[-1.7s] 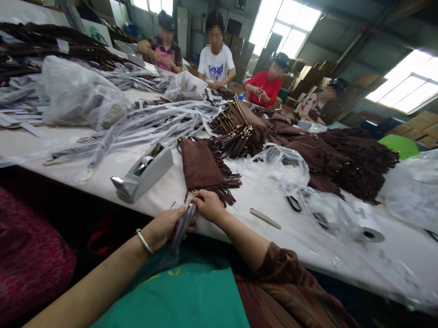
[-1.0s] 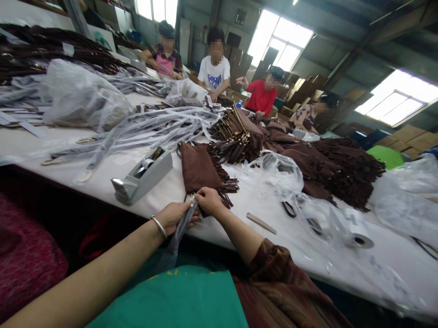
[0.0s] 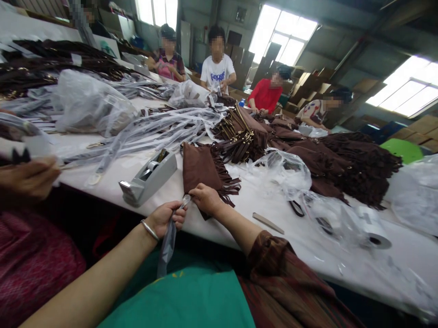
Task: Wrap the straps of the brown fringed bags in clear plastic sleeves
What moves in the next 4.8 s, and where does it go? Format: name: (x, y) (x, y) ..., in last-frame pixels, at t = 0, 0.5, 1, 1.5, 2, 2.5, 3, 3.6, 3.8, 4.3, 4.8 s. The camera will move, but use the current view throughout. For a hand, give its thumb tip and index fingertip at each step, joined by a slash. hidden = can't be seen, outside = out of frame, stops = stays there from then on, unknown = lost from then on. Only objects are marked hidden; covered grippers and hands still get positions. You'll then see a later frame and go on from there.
long clear plastic strap sleeve: (170, 235) (170, 235) (169, 237) (174, 214) (140, 230) (141, 231) (181, 209) (185, 209) (182, 208) (167, 235) (172, 234)
left hand: (184, 205)/(184, 207) (185, 204)/(186, 209) (186, 203)/(187, 211) (187, 210)/(187, 211) (179, 208)/(176, 213) (178, 207)/(176, 211) (185, 209)/(179, 208) (186, 211)/(183, 209) (184, 211)/(181, 210) (188, 211)/(185, 214) (192, 205)/(191, 209)
right hand: (194, 198)/(189, 196) (185, 205)/(187, 204) (185, 200)/(192, 200) (197, 197)/(194, 198) (184, 205)/(184, 205) (185, 204)/(188, 206) (187, 204)/(188, 206) (190, 197)/(197, 191) (197, 197)/(196, 196) (191, 199)/(185, 198) (191, 199)/(187, 200)

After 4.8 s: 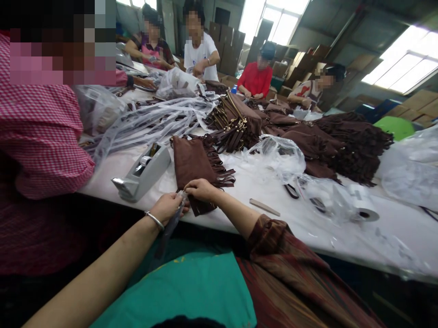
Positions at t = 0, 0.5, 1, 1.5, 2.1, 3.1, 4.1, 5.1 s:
long clear plastic strap sleeve: (171, 225) (171, 222) (172, 223) (175, 221) (174, 220) (176, 212) (171, 223) (171, 226)
left hand: (188, 196)/(187, 201) (190, 200)/(187, 203) (189, 206)/(186, 208) (185, 207)/(185, 208) (185, 202)/(185, 209) (188, 215)/(185, 218) (180, 210)/(181, 213) (176, 209)/(178, 209)
right hand: (187, 191)/(183, 192) (184, 190)/(185, 190) (189, 184)/(190, 184) (193, 180)/(193, 181) (187, 205)/(186, 202) (184, 209)/(180, 209) (187, 197)/(188, 197) (183, 200)/(182, 190)

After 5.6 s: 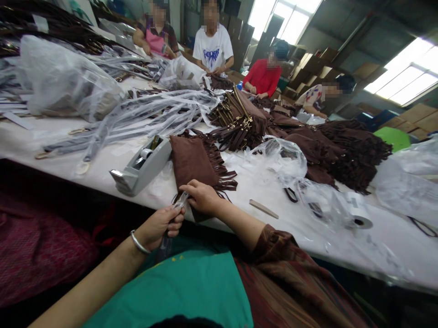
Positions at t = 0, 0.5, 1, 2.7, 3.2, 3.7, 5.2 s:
long clear plastic strap sleeve: (172, 221) (181, 205) (178, 208) hidden hidden hidden (182, 206)
right hand: (190, 198)/(179, 189) (188, 191)/(188, 192) (185, 203)/(177, 200) (121, 166)/(119, 174) (95, 189)/(98, 192) (126, 193)/(132, 194) (183, 214)/(189, 218)

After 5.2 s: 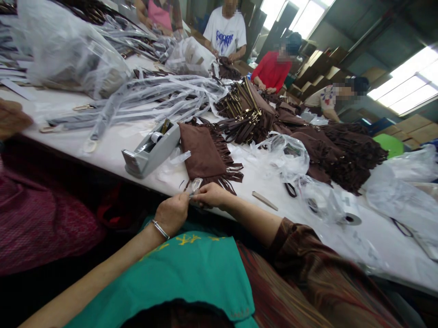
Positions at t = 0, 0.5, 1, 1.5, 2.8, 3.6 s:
brown fringed bag: (205, 153) (205, 154) (205, 154) (206, 154) (206, 153) (214, 158)
long clear plastic strap sleeve: (191, 191) (191, 198) (181, 214) (191, 206) (191, 197) (190, 220)
small clear plastic strip: (180, 159) (180, 159) (180, 159) (180, 159) (180, 159) (197, 163)
left hand: (188, 200)/(188, 199) (195, 197)/(193, 206) (193, 197)/(195, 202) (199, 197)/(199, 207) (193, 199)/(190, 206) (204, 168)/(202, 169)
right hand: (192, 199)/(197, 203) (196, 200)/(196, 202) (197, 198)/(194, 196) (194, 198)/(194, 199) (193, 198)/(195, 197) (233, 203)/(228, 198)

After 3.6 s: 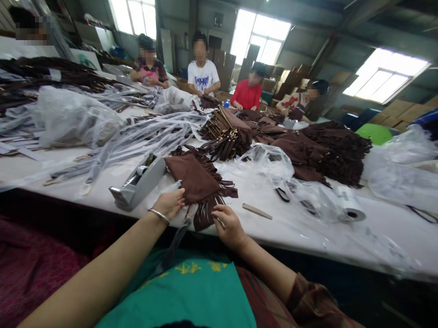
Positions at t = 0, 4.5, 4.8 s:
brown fringed bag: hidden (235, 99) (228, 115)
left hand: (187, 189)/(186, 191) (234, 95)/(231, 99) (230, 115)/(229, 118)

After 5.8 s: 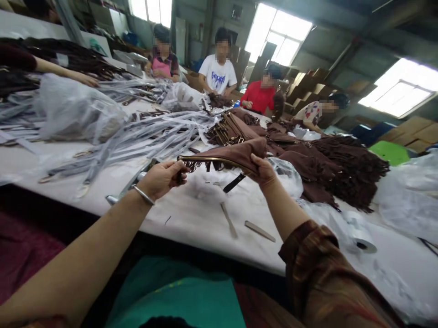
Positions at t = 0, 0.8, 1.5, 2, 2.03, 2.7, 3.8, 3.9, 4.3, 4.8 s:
brown fringed bag: (231, 157) (213, 177) (207, 183) (207, 191) (207, 191) (204, 190) stops
short clear plastic sleeve: hidden hidden (207, 247) (198, 251) (198, 251) (200, 252) (197, 253) (196, 254) (195, 255) (195, 257)
left hand: (185, 164)/(185, 170) (189, 174)/(188, 175) (192, 211)/(192, 213) (193, 218)/(185, 224) (194, 220)/(185, 224) (186, 218)/(188, 218) (188, 216)/(187, 215) (187, 217)/(185, 214) (191, 221)/(188, 221) (191, 219)/(189, 220)

